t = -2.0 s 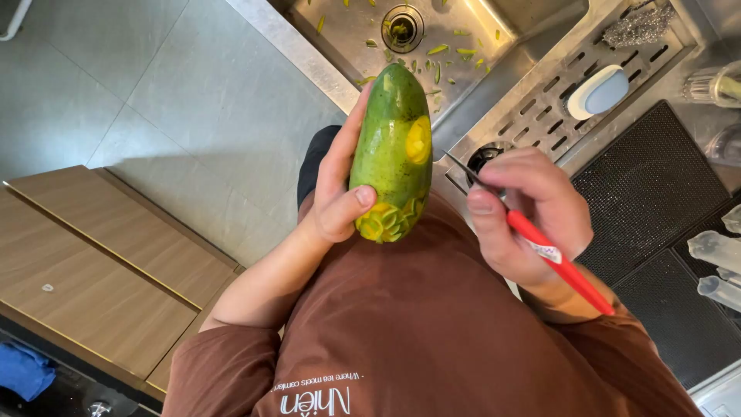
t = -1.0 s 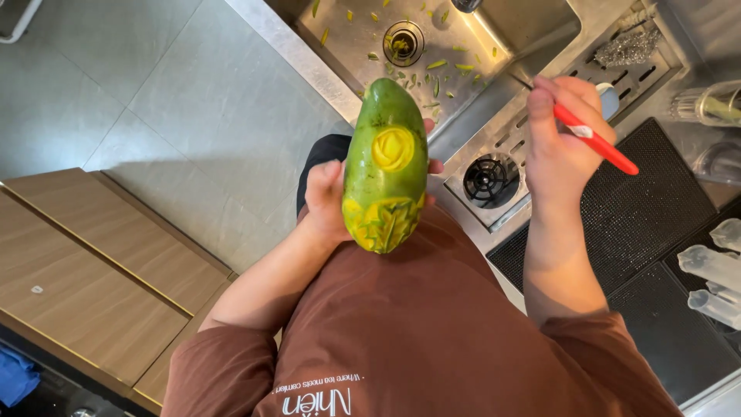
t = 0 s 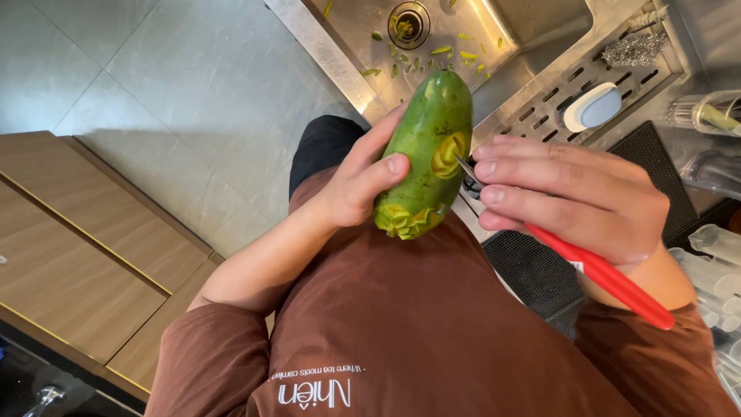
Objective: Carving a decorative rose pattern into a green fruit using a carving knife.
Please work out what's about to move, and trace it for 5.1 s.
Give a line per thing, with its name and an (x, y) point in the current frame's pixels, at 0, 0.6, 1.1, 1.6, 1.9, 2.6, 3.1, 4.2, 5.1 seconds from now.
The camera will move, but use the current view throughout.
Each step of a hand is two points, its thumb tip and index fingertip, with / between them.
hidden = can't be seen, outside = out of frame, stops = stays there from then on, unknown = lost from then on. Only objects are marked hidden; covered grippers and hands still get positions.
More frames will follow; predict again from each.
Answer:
green carved mango: (426, 154) (428, 157) (428, 156) (427, 159) (427, 159) (426, 160) (426, 159) (433, 163) (433, 172)
red-handled carving knife: (558, 246) (546, 246) (537, 246) (537, 246) (539, 250) (536, 246) (535, 251) (620, 203) (600, 201)
left hand: (405, 164)/(433, 105) (404, 166)/(431, 106) (403, 167)/(430, 104) (401, 175)/(427, 106) (400, 176)/(429, 104) (392, 178)/(434, 116) (392, 177)/(449, 120) (400, 151)/(450, 136) (405, 157)/(457, 138)
right hand: (480, 228)/(484, 196) (475, 213)/(476, 192) (471, 201)/(471, 187) (466, 206)/(469, 187) (470, 215)/(471, 191) (460, 212)/(465, 187) (465, 217)/(477, 196) (521, 192)/(530, 168) (494, 201)/(505, 172)

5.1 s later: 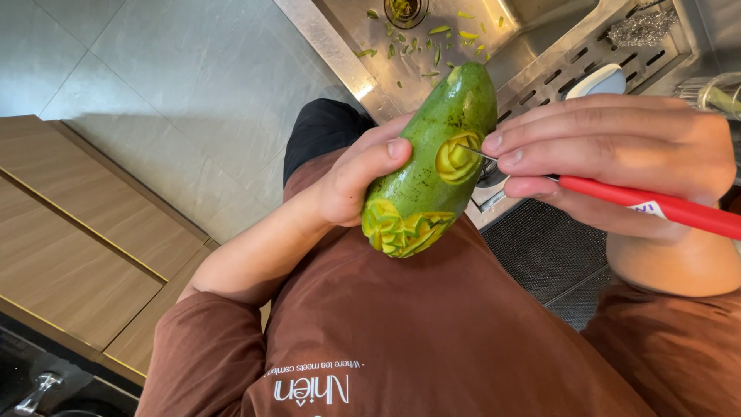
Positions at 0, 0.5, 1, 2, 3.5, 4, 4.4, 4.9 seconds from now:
red-handled carving knife: (608, 193) (602, 213) (600, 226) (599, 233) (600, 232) (601, 233) (599, 256) (586, 262)
left hand: (403, 146)/(457, 126) (404, 148)/(454, 120) (408, 152)/(453, 115) (402, 163)/(451, 113) (395, 171)/(443, 105) (391, 172)/(445, 105) (389, 167)/(441, 115) (396, 165)/(446, 113)
right hand: (496, 192)/(508, 162) (484, 186)/(499, 172) (486, 196)/(497, 180) (485, 194)/(495, 184) (481, 174)/(499, 167) (484, 169)/(499, 166) (498, 236)/(506, 203) (484, 238)/(495, 204)

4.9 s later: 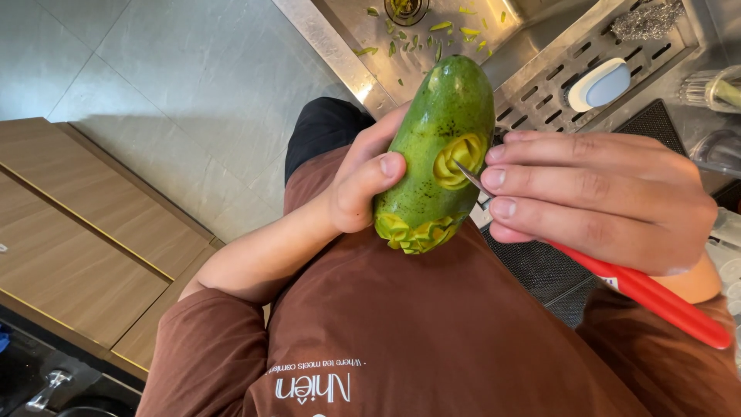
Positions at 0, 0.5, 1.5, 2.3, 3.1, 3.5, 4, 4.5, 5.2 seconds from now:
green carved mango: (438, 154) (437, 158) (435, 163) (432, 163) (438, 159) (439, 157) (424, 138) (441, 130) (441, 137)
red-handled carving knife: (589, 261) (594, 260) (600, 254) (607, 245) (619, 199) (618, 190) (712, 103) (564, 213) (613, 135)
left hand: (397, 164)/(448, 111) (398, 173)/(447, 107) (388, 180)/(450, 122) (386, 177)/(443, 128) (401, 174)/(450, 109) (411, 178)/(451, 95) (381, 126)/(453, 97) (408, 128)/(451, 78) (421, 158)/(447, 103)
right hand: (485, 237)/(496, 203) (494, 239)/(486, 198) (492, 241)/(494, 200) (492, 222)/(500, 197) (527, 197)/(534, 177) (516, 187)/(530, 172) (717, 86)/(685, 78) (520, 178)/(523, 165) (609, 124)/(577, 116)

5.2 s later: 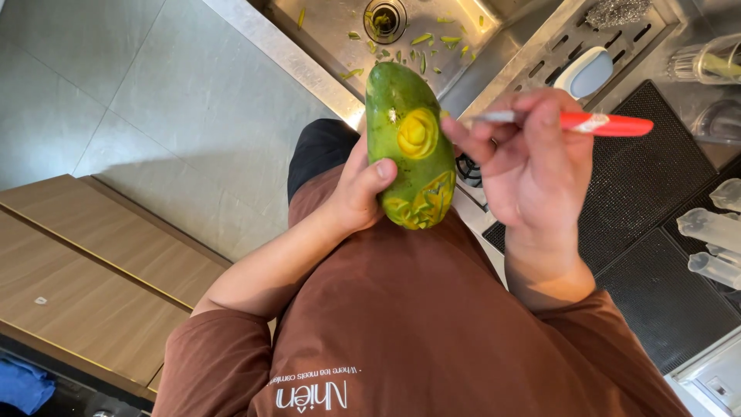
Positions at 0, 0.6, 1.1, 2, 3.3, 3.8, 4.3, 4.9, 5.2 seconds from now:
green carved mango: (410, 145) (405, 130) (412, 147) (405, 152) (407, 153) (410, 148) (419, 161) stops
red-handled carving knife: (562, 120) (551, 208) (513, 259) (497, 253) (498, 253) (588, 139) (576, 236) (563, 230) (559, 230)
left hand: (391, 167)/(413, 111) (393, 165)/(418, 96) (442, 214)/(401, 86) (445, 210)/(395, 94) (442, 214)/(394, 94) (428, 201)/(402, 90) (440, 227)/(427, 104) stops
right hand: (555, 111)/(526, 108) (475, 187)/(491, 164) (453, 228)/(451, 204) (443, 220)/(429, 198) (449, 228)/(443, 204) (527, 102)/(535, 88) (470, 204)/(477, 189) (465, 198)/(465, 191) (455, 201)/(458, 193)

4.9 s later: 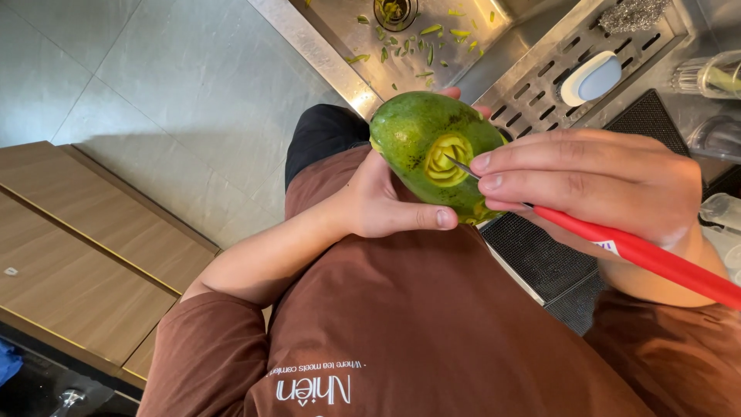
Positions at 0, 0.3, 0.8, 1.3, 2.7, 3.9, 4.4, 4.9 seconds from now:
red-handled carving knife: (591, 233) (587, 233) (588, 237) (588, 251) (592, 258) (579, 294) (563, 286) (561, 275)
left hand: (454, 226)/(452, 93) (454, 227)/(450, 91) (457, 227)/(453, 90) (456, 232)/(449, 89) (466, 229)/(440, 89) stops
right hand: (487, 194)/(489, 186) (478, 196)/(482, 188) (491, 207)/(481, 192) (489, 209)/(484, 195) (483, 193)/(481, 191) (490, 266)/(482, 231) (489, 251)/(475, 220) (487, 245)/(466, 213)

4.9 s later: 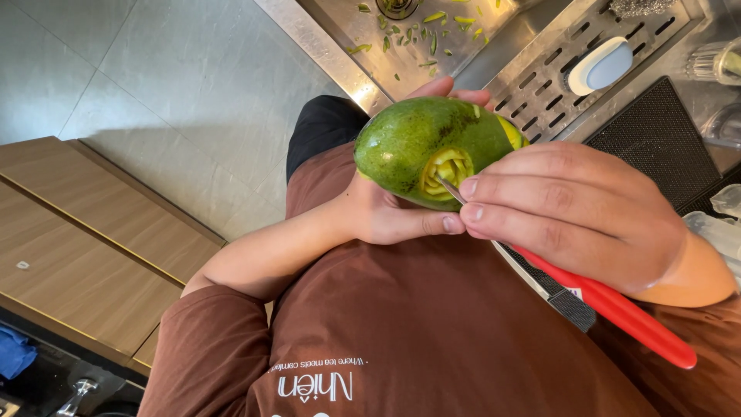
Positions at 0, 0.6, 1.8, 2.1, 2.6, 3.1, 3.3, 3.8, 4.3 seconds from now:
green carved mango: (438, 152) (434, 155) (431, 158) (430, 157) (438, 159) (445, 160) (446, 156) (439, 149) (455, 129)
red-handled carving knife: (564, 276) (566, 274) (556, 272) (549, 274) (604, 249) (614, 185) (616, 156) (653, 109) (585, 120)
left hand: (464, 223)/(442, 81) (461, 230)/(438, 82) (459, 234)/(439, 91) (458, 232)/(438, 92) (465, 231)/(444, 93) (467, 227)/(454, 95) (470, 222)/(454, 95) (439, 199)/(448, 143) (451, 230)/(443, 62)
right hand: (488, 243)/(467, 210) (490, 238)/(464, 207) (494, 241)/(467, 208) (488, 238)/(467, 211) (501, 215)/(511, 211) (508, 189)/(523, 181) (525, 179)/(534, 172) (595, 78)/(604, 69) (593, 106)/(577, 93)

